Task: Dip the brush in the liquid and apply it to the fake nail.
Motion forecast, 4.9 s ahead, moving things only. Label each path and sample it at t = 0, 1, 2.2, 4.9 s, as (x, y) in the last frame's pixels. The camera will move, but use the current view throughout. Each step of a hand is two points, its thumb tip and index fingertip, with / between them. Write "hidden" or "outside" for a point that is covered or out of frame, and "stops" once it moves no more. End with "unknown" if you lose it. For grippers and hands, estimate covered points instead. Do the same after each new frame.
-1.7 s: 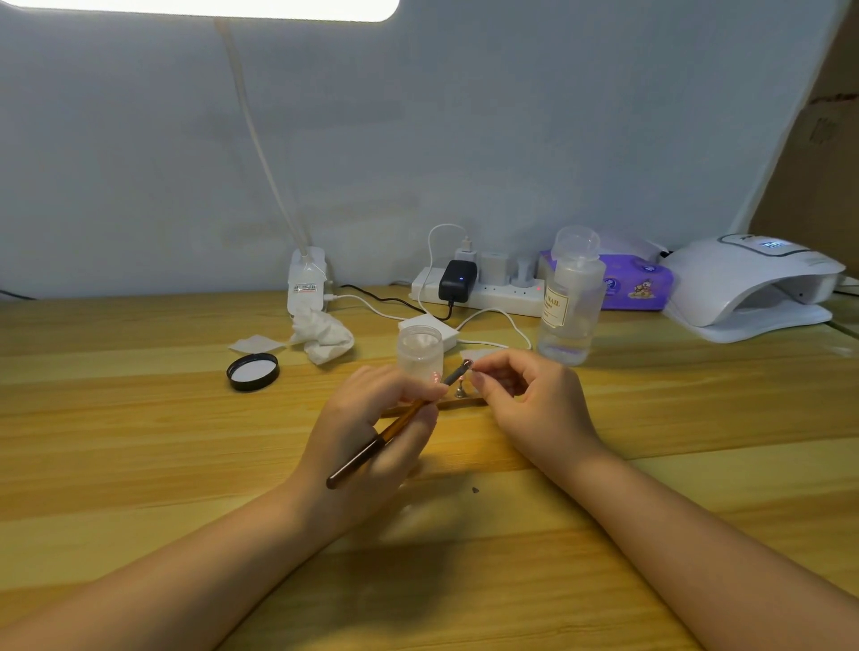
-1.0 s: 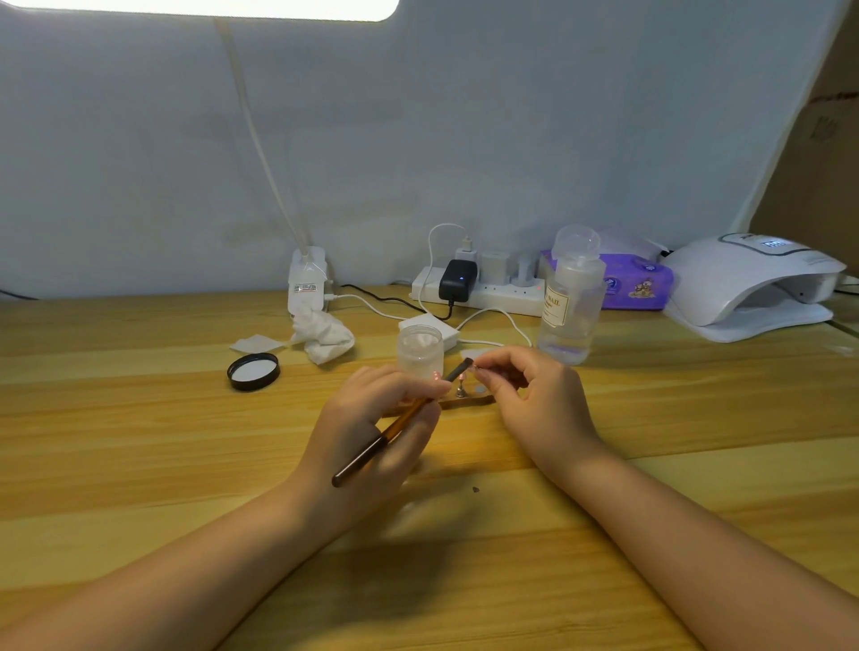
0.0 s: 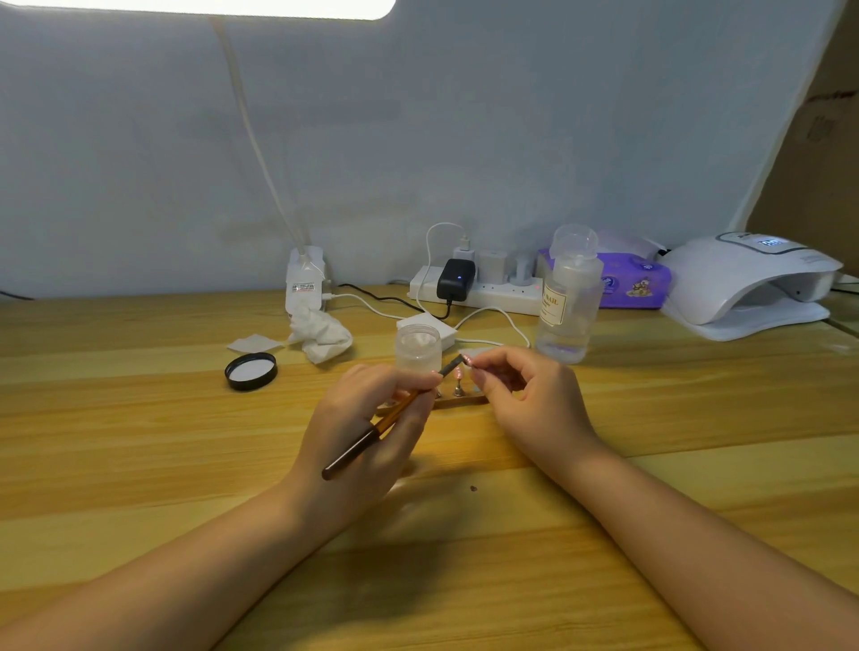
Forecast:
brown-handled nail brush: (392, 419) (388, 415) (349, 386) hidden
left hand: (432, 394)/(441, 378) (428, 390)/(443, 376) (381, 357)/(383, 344) unknown
right hand: (474, 372)/(464, 359) (469, 373)/(465, 363) (470, 389)/(486, 390) (465, 380)/(459, 372)

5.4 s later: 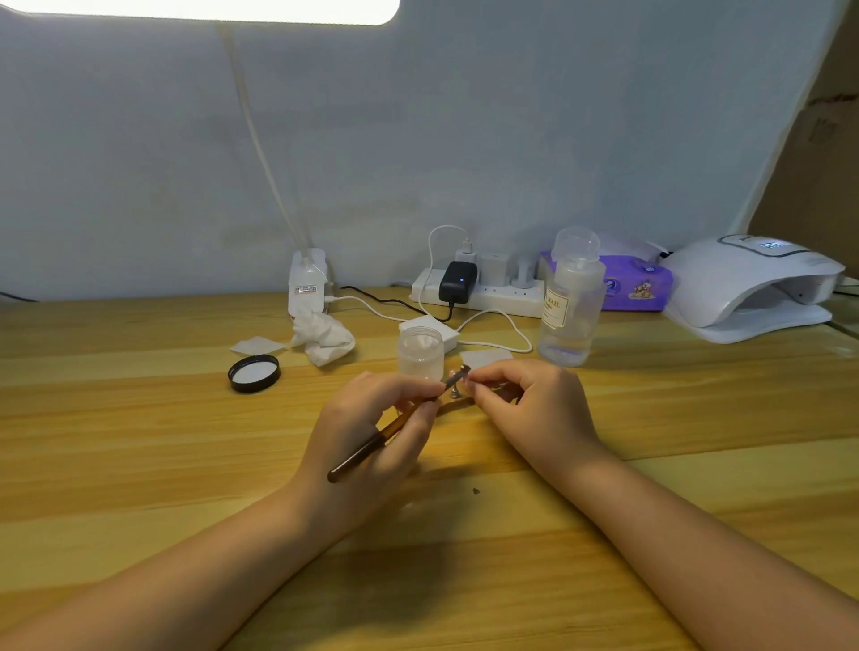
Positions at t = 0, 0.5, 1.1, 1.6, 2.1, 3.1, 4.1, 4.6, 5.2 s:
brown-handled nail brush: hidden (390, 432) (378, 416) (386, 418) (393, 426) (385, 426) (376, 400) stops

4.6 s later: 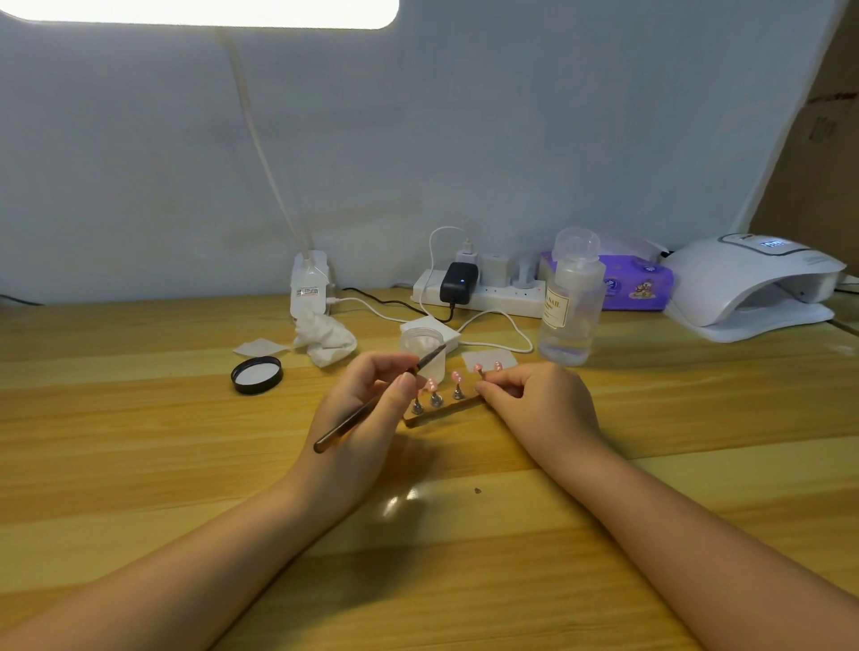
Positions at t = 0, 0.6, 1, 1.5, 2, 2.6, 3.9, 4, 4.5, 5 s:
brown-handled nail brush: (380, 397) (382, 402) (381, 401) (389, 411) (396, 420) (387, 425) (392, 415) (389, 423) (381, 394) (385, 398)
left hand: (414, 382)/(420, 362) (418, 389)/(426, 365) (419, 388)/(425, 366) (430, 392)/(434, 368) (438, 401)/(443, 380) (426, 398)/(443, 393) (433, 392)/(443, 378) (429, 399)/(445, 393) (419, 384)/(412, 359) (422, 389)/(415, 365)
right hand: (478, 380)/(479, 373) (474, 383)/(472, 375) (471, 388)/(481, 397) (467, 387)/(461, 384) (472, 389)/(467, 384) (468, 383)/(464, 383) (466, 383)/(462, 377) (469, 383)/(462, 376) (469, 383)/(467, 379) (471, 386)/(472, 382)

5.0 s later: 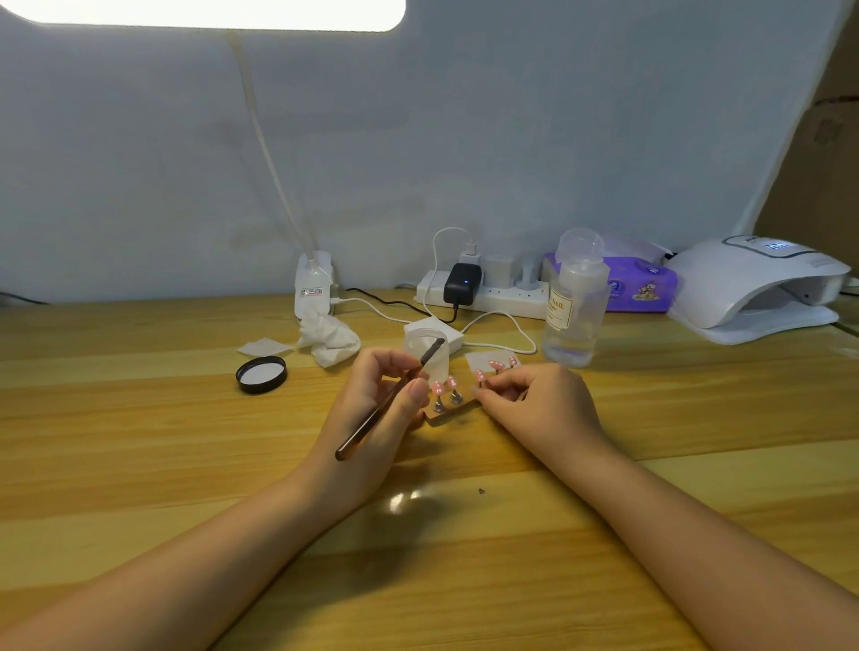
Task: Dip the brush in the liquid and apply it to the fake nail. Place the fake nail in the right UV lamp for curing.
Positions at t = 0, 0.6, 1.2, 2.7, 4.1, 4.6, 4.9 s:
brown-handled nail brush: (389, 399) (380, 399) (379, 397) (364, 360) hidden (632, 370) (633, 367)
wooden stand with pink fake nails: (470, 401) (465, 410) (461, 411) (620, 332) hidden (762, 313) (762, 313)
left hand: (427, 390)/(420, 366) (420, 378)/(413, 359) (414, 376)/(406, 357) (401, 338)/(408, 327) unknown
right hand: (475, 387)/(476, 383) (493, 400)/(511, 390) (468, 387)/(508, 403) (674, 355)/(679, 354) unknown

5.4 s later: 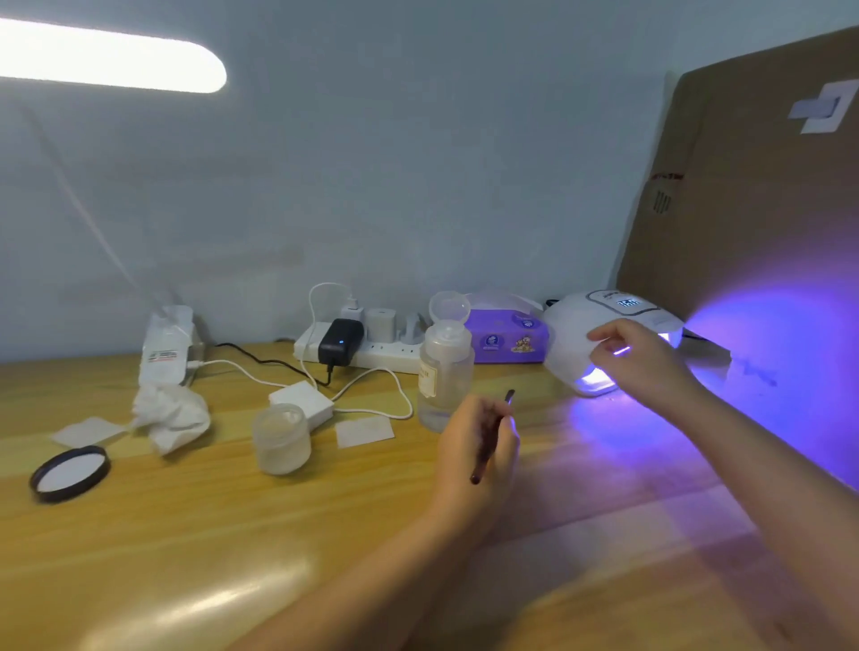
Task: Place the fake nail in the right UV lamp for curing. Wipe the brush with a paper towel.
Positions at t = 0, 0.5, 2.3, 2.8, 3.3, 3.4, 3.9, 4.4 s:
brown-handled nail brush: (493, 436) (358, 454) (65, 473) (209, 386) (342, 360) (345, 363) (312, 375) (279, 383)
wooden stand with pink fake nails: hidden hidden hidden outside (307, 553) (306, 557) (300, 564) (300, 564)
crumpled white paper towel: (172, 416) (172, 416) (172, 416) (172, 416) (172, 416) (172, 416) (189, 422) (190, 423)
left hand: (507, 421)/(510, 424) (342, 483)/(352, 395) outside outside (287, 540)/(289, 482) (294, 561)/(289, 488) (174, 412)/(182, 405) (218, 430)/(210, 426)
right hand: (595, 354)/(587, 338) (391, 411)/(381, 387) (63, 506)/(85, 432) (204, 400)/(237, 324) (344, 408)/(287, 386) (344, 405)/(297, 386) (285, 446)/(237, 418) (252, 459)/(199, 435)

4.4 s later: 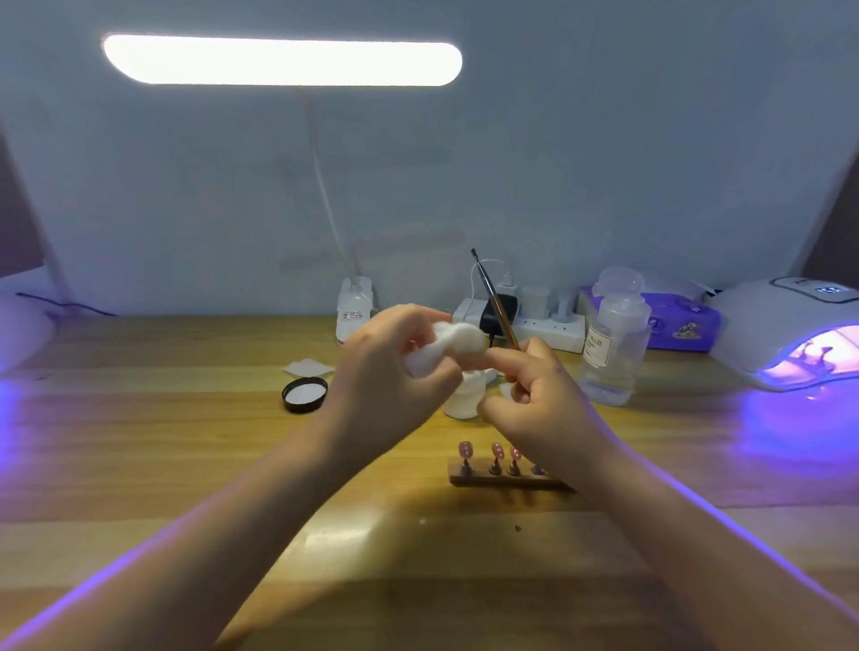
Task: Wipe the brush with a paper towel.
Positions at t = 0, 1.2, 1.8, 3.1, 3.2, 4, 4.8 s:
brown-handled nail brush: (505, 323) (489, 337) (480, 346) (500, 331) (502, 327) (480, 346) (510, 334)
crumpled white paper towel: (446, 345) (449, 420) (441, 411) (413, 374) (426, 380) (435, 380) (388, 381)
left hand: (460, 355)/(455, 351) (481, 374)/(517, 389) (509, 373)/(462, 423) (414, 331)/(436, 367) (414, 330)/(443, 360) (425, 359)/(442, 351) (380, 336)/(378, 321)
right hand: (471, 389)/(451, 356) (479, 441)/(444, 409) (465, 440)/(450, 394) (467, 403)/(448, 337) (472, 401)/(449, 334) (457, 422)/(429, 340) (493, 373)/(481, 370)

